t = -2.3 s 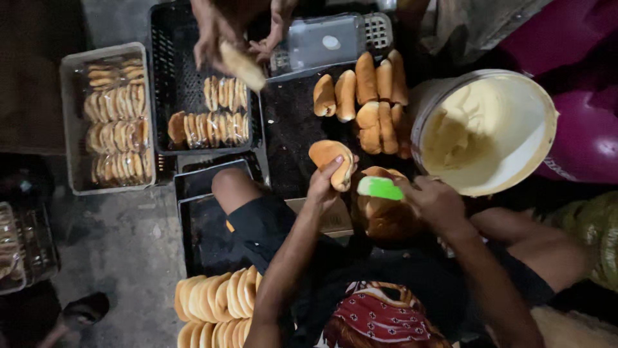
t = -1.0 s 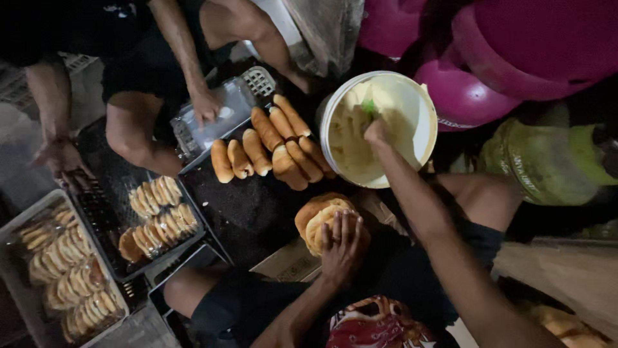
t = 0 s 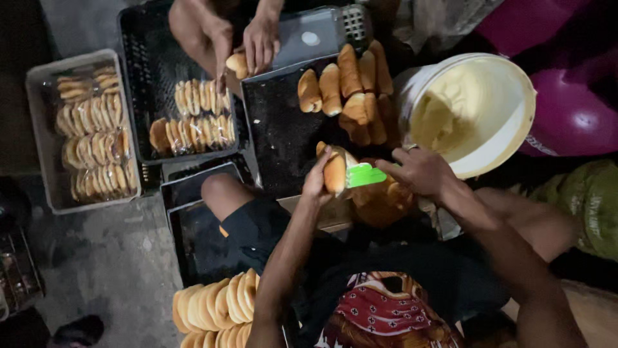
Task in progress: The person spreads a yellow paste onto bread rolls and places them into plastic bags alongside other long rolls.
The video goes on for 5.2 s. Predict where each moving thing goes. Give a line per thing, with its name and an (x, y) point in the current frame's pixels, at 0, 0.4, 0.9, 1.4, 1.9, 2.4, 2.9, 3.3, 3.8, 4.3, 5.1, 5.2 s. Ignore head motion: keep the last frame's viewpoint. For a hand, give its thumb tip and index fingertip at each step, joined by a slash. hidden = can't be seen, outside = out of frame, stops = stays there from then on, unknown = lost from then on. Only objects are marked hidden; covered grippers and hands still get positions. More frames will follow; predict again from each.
green spatula: (366, 175) (380, 170) (425, 152) (454, 146) (432, 97) (422, 133) (373, 160) (444, 134) (470, 142) (478, 153) (427, 95) (430, 99)
folded golden bread roll: (334, 170) (316, 151) (305, 146) (287, 87) stops
folded golden bread roll: (381, 201) (381, 201) (381, 201) (381, 201) (387, 199) (361, 168) (344, 160) (309, 140) (295, 149) (301, 90) (292, 88) (292, 88)
folded golden bread roll: hidden hidden hidden hidden (378, 188) (378, 188) (378, 188) (378, 188) (378, 188) (378, 188) (349, 166) (341, 167)
left hand: (329, 151)/(343, 151) (314, 147)/(318, 139) (310, 146)/(304, 137) (349, 148)/(341, 123) (401, 215)/(410, 192) (340, 138)/(371, 146) (338, 152)/(351, 150) (312, 140)/(311, 131) (303, 146)/(301, 136) (314, 112)/(290, 101) (370, 170)/(354, 157) (355, 156)/(349, 157)
right hand: (397, 181)/(380, 163) (405, 178)/(395, 160) (438, 168)/(435, 149) (455, 155)/(459, 146) (428, 98)/(425, 99) (437, 145)/(431, 140) (401, 171)/(385, 153) (457, 154)/(454, 138) (473, 155)/(479, 148) (478, 162)/(485, 153) (427, 103)/(421, 107) (436, 111)/(430, 111)

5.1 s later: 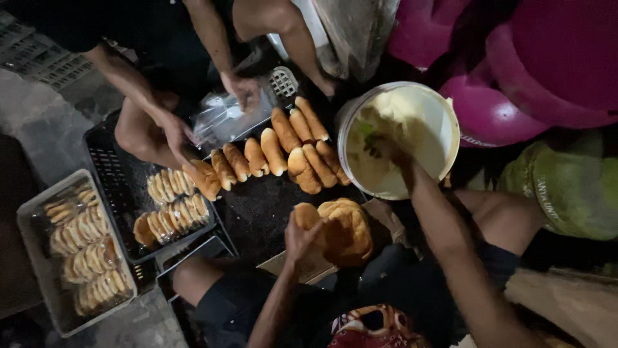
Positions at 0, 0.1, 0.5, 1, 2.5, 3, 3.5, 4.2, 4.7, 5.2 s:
green spatula: (366, 130) (368, 133) (327, 216) (317, 228) (407, 183) (381, 139) (364, 138) (324, 215) (320, 227) (346, 216)
folded golden bread roll: (307, 220) (299, 223) (315, 232) (287, 214) (297, 181) (300, 173) (303, 189) stops
folded golden bread roll: (346, 230) (346, 230) (346, 230) (346, 230) (346, 230) (346, 230) (336, 221) (306, 234) (297, 222) (278, 214)
left hand: (324, 221)/(307, 211) (307, 212)/(304, 212) (277, 213)/(311, 207) (290, 213)/(295, 203) (313, 194)/(287, 182) (312, 192)/(293, 179) (369, 239)/(373, 218) (295, 217)/(317, 209) (292, 206)/(307, 203) (275, 216)/(285, 202)
right hand: (368, 137)/(365, 141) (376, 144)/(372, 144) (350, 214)/(340, 203) (347, 223)/(323, 213) (407, 189)/(409, 179) (387, 152)/(387, 146) (373, 140)/(365, 148) (355, 219)/(337, 206) (345, 230)/(329, 216) (377, 217)/(364, 207)

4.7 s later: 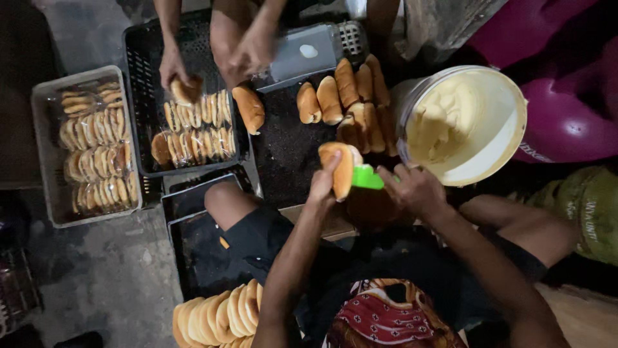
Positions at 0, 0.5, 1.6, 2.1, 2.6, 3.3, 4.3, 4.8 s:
green spatula: (366, 177) (390, 175) (453, 154) (431, 125) (398, 123) (386, 172) (460, 154) (472, 155)
folded golden bread roll: (338, 169) (322, 156) (285, 122) (314, 102) stops
folded golden bread roll: (372, 206) (372, 206) (372, 206) (384, 187) (375, 189) (364, 188) (305, 143) (293, 143)
left hand: (337, 153)/(348, 157) (317, 158)/(329, 148) (283, 118)/(283, 117) (389, 213)/(396, 183) (382, 211)/(386, 182) (342, 158)/(375, 162) (314, 154)/(305, 143) (296, 139)/(293, 132)
right hand: (390, 185)/(379, 168) (421, 183)/(411, 171) (452, 163)/(456, 157) (438, 142)/(440, 136) (398, 129)/(395, 133) (409, 180)/(401, 166) (459, 167)/(462, 161) (473, 169)/(472, 163)

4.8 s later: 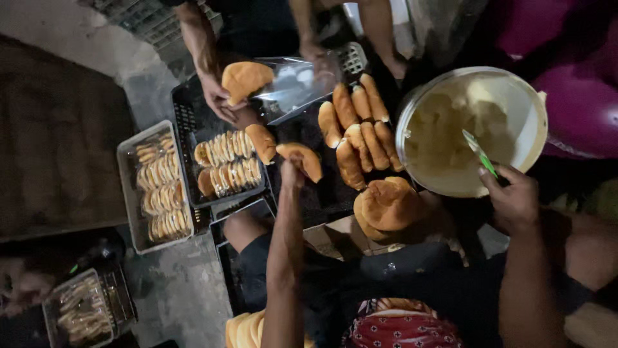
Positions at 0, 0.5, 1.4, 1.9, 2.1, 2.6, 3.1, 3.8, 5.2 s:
green spatula: (481, 156) (441, 174) (419, 123) (437, 139) (400, 182) (359, 197) (447, 176) (446, 165) (412, 188)
folded golden bread roll: (300, 160) (309, 125) (309, 125) (309, 125) (309, 125) (309, 125) (309, 125) (309, 125) hidden
folded golden bread roll: (391, 203) (387, 194) (384, 193) (373, 188) (357, 209) (329, 200) (313, 175) (299, 152) (313, 130)
folded golden bread roll: hidden hidden hidden (384, 216) (384, 216) (384, 216) (384, 216) (384, 216) (369, 203)
left hand: (303, 156)/(301, 150) (400, 207)/(395, 183) (408, 205)/(386, 173) (383, 195)/(379, 186) (343, 181)/(370, 182) (325, 184)/(344, 184) (317, 172)/(318, 162) (301, 144)/(296, 142) (345, 173)/(373, 175)
right hand: (483, 171)/(484, 164) (448, 178)/(453, 186) (414, 125)/(414, 127) (450, 152)/(445, 153) (413, 195)/(408, 183) (393, 201)/(367, 184) (443, 188)/(445, 174) (449, 182)/(453, 172) (428, 197)/(420, 185)

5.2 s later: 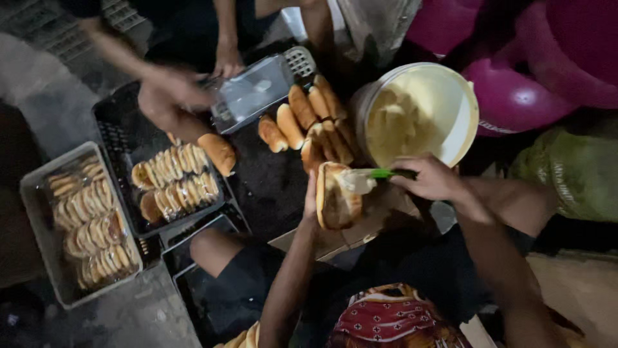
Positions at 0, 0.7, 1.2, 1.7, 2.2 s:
green spatula: (377, 174) (332, 198) (388, 183) (403, 178) (420, 182)
folded golden bread roll: (338, 195) (294, 177) (273, 184) (269, 166) (279, 130)
left hand: (311, 169)/(338, 168) (298, 173)/(308, 163) (275, 175)/(268, 168) (265, 159)/(266, 156) (294, 144)/(288, 138)
right hand: (392, 180)/(384, 170) (362, 201)/(346, 186) (388, 189)/(386, 180) (399, 182)/(400, 171) (414, 181)/(416, 172)

